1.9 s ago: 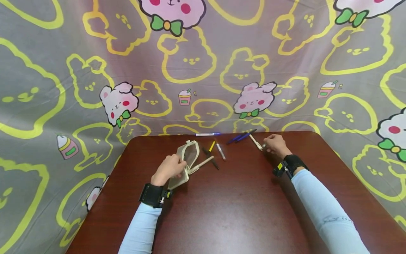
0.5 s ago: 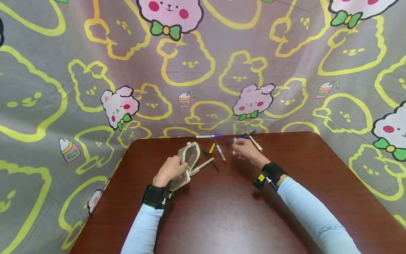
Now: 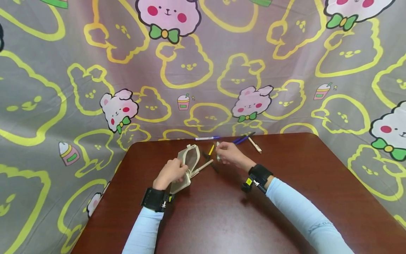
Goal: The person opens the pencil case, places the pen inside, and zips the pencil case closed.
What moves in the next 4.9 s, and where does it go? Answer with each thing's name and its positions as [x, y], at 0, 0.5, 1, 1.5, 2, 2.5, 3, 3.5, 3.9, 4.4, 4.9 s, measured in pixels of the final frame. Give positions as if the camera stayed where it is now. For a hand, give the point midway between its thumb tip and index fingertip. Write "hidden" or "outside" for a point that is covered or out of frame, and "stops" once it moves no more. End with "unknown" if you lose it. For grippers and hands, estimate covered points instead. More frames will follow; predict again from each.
short pale green pen: [218, 152] [208, 153] [198, 155] [192, 158] [188, 160] stops
right hand: [216, 152] [206, 155] [197, 156] [192, 157] [189, 157] [197, 155] [207, 154] [223, 148] [235, 145] [247, 144] [255, 144]

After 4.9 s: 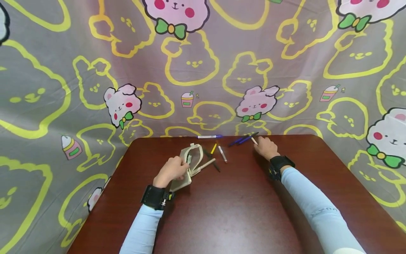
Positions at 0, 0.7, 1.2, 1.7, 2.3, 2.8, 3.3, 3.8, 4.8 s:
cream pen: [255, 142] [256, 143] [255, 146] [254, 146] [246, 150] [243, 152] [237, 155] [227, 157] [205, 157]
blue pen with dark grip: [247, 139] [250, 140] [248, 143] [244, 145] [234, 150] [232, 158] stops
right hand: [258, 145] [259, 149] [258, 153] [258, 154] [252, 158] [248, 158] [240, 159] [228, 160] [205, 160]

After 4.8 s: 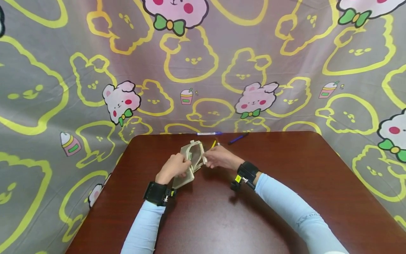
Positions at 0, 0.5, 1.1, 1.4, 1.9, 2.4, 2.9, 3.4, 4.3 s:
cream pen: [204, 154] [199, 155] [195, 158] hidden hidden hidden hidden hidden hidden
right hand: [204, 157] [198, 158] [197, 151] [203, 149] [215, 144] [226, 142] [232, 139] stops

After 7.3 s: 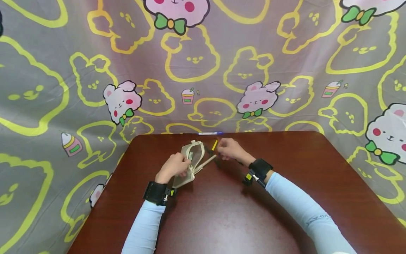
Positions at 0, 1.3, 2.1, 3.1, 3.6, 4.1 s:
blue pen with dark grip: [219, 148] [195, 157] [192, 160] stops
right hand: [218, 150] [192, 160] [199, 151] [222, 148] [229, 152] [230, 155]

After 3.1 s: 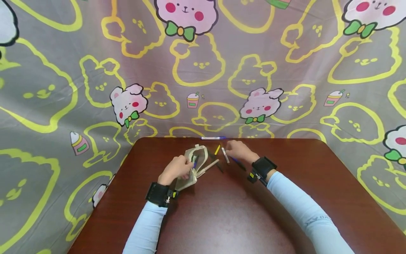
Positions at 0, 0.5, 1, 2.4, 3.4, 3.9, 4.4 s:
blue pen with dark grip: [237, 162] [237, 162] [230, 154] [233, 151] [225, 154] [218, 157] [211, 158]
right hand: [226, 152] [232, 156] [233, 159] [234, 155] [224, 156] [218, 158] [210, 161]

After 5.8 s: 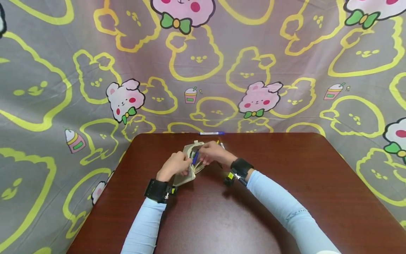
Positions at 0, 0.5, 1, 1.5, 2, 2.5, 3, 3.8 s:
right hand: [199, 153] [208, 150] [216, 147] [222, 146] [225, 149] [225, 150] [226, 151] [219, 151]

